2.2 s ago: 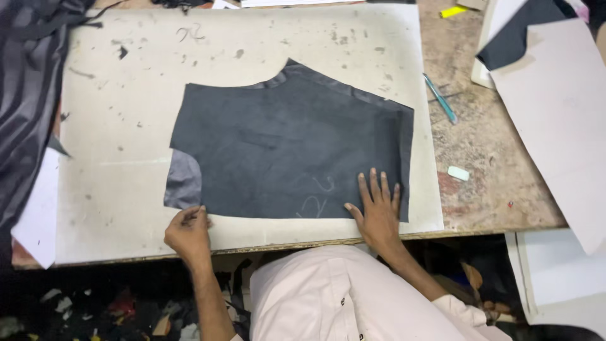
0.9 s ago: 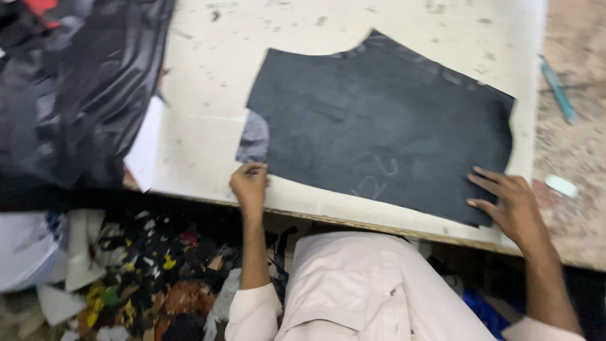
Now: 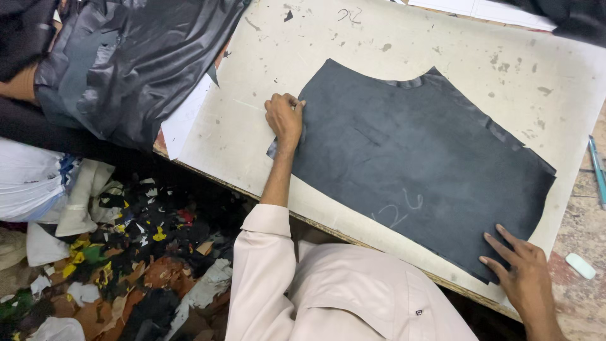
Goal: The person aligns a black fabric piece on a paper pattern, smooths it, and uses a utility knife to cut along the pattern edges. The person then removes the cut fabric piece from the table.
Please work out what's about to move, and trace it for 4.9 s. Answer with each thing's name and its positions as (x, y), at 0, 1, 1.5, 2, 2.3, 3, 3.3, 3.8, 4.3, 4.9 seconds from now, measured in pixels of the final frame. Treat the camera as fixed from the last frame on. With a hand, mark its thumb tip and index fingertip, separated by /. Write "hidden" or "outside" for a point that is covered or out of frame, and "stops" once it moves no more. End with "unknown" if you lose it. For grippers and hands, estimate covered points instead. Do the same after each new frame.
black fabric panel with chalk number: (417, 161) (419, 156) (416, 155) (417, 159) (403, 161) (415, 173) (418, 171) (419, 172) (422, 176) (416, 171)
left hand: (302, 104)/(294, 103) (299, 101)/(296, 98) (297, 100)/(292, 97) (355, 132)/(347, 112) (373, 155)/(354, 116) (368, 157)/(354, 117) (368, 158)/(353, 117) (369, 159)/(355, 118) (371, 155)/(354, 113) (368, 156)/(350, 112)
right hand: (483, 261)/(487, 237) (486, 260)/(489, 236) (483, 261)/(489, 240) (483, 263)/(487, 239) (524, 277)/(520, 262) (506, 298)/(509, 279) (515, 301)/(516, 281) (496, 313)/(510, 318) (490, 301)/(497, 306) (508, 316)/(516, 323)

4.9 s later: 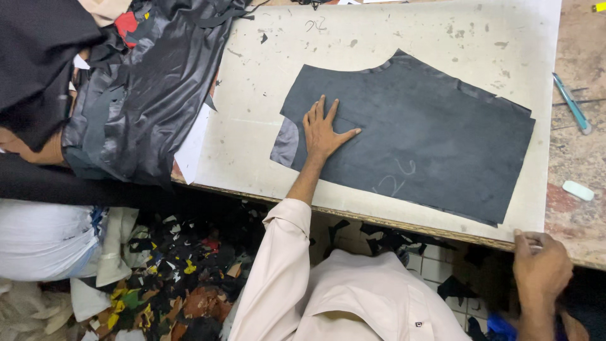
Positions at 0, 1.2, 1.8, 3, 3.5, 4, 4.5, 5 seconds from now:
black fabric panel with chalk number: (403, 134) (375, 131) (381, 127) (383, 136) (390, 133) (394, 134) (396, 130) (390, 127)
right hand: (518, 239)/(528, 244) (493, 182)/(497, 197) (502, 181)/(503, 195) (418, 182)/(452, 173) (505, 226)/(515, 210) (493, 241)/(484, 212) (493, 240)/(482, 210) (507, 247)/(496, 218)

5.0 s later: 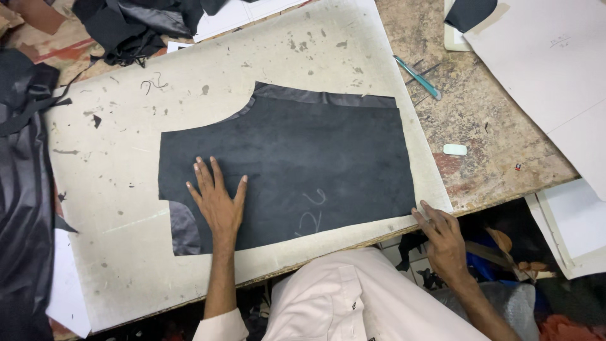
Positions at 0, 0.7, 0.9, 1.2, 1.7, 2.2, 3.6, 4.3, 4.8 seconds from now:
black fabric panel with chalk number: (286, 169) (280, 172) (284, 171) (285, 172) (285, 169) (284, 170) (286, 162) (303, 154) (282, 170)
left hand: (247, 179)/(212, 158) (374, 187)/(375, 162) (363, 167)/(355, 140) (353, 143)/(341, 113) (378, 136)/(375, 103) (393, 182)/(392, 141) (239, 175)/(202, 158) (258, 169)/(214, 151) (258, 176)/(216, 156)
right hand: (433, 230)/(414, 211) (429, 214)/(424, 199) (405, 225)/(399, 206) (357, 215)/(367, 201) (398, 207)/(402, 198) (412, 211)/(422, 194) (392, 202)/(395, 183) (411, 185)/(418, 164) (410, 178)/(406, 162)

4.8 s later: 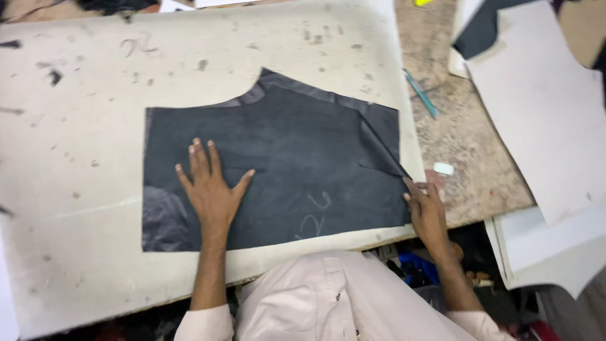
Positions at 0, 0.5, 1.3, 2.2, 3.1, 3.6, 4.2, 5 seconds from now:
black fabric panel with chalk number: (280, 169) (288, 173) (294, 174) (303, 164) stops
left hand: (253, 171)/(208, 143) (254, 175)/(209, 147) (251, 175)/(208, 145) (241, 159)/(187, 142) (237, 158)/(181, 142) (234, 156)/(178, 138) (194, 150)/(156, 142) (175, 156)/(145, 147)
right hand: (406, 193)/(405, 177) (405, 208)/(411, 167) (406, 212)/(411, 166) (403, 197)/(410, 153) (401, 189)/(407, 150) (399, 190)/(407, 151) stops

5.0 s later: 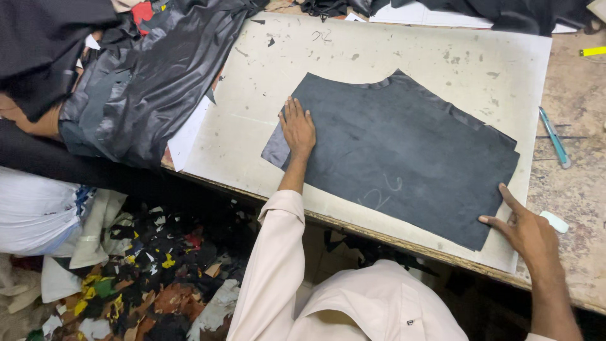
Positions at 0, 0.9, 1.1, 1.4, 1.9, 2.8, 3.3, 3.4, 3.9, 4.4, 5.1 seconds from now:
black fabric panel with chalk number: (394, 155) (391, 152) (389, 153) (390, 153) (391, 154) (385, 154) stops
left hand: (308, 109)/(295, 97) (300, 121)/(296, 98) (299, 119)/(296, 98) (298, 112)/(297, 93) (307, 109)/(305, 86) (331, 138)/(321, 107) (329, 137)/(319, 108) stops
right hand: (479, 224)/(504, 190) (482, 221)/(507, 191) (481, 218)/(505, 188) (478, 210)/(505, 185) (477, 213)/(506, 183) (477, 217)/(506, 183) (475, 217)/(497, 197) (470, 212)/(489, 193) (475, 203)/(492, 184) (478, 203)/(494, 183) (509, 216)/(517, 201)

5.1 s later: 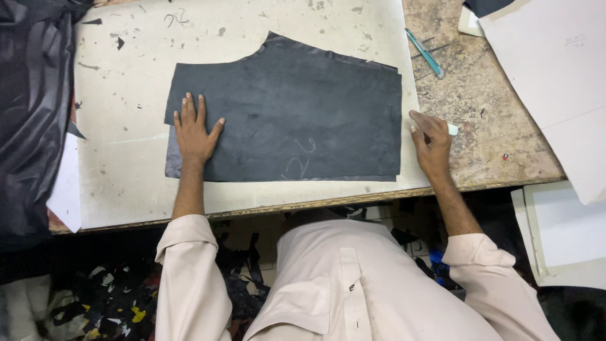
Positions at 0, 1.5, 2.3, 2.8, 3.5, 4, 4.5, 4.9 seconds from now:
black fabric panel with chalk number: (286, 116) (284, 114) (286, 108) (288, 110) (287, 111) (264, 102) (245, 90) (246, 86)
left hand: (224, 121)/(199, 96) (218, 120)/(197, 95) (215, 122)/(196, 97) (218, 122)/(197, 94) (206, 110)/(180, 89) (171, 123)/(165, 125) (161, 117)/(153, 108) (163, 123)/(158, 117)
right hand: (409, 130)/(410, 115) (388, 126)/(395, 117) (384, 132)/(407, 111) (392, 133)/(397, 116) (275, 131)/(262, 123) (202, 137)/(182, 107) (208, 138)/(192, 109) (210, 139)/(197, 113)

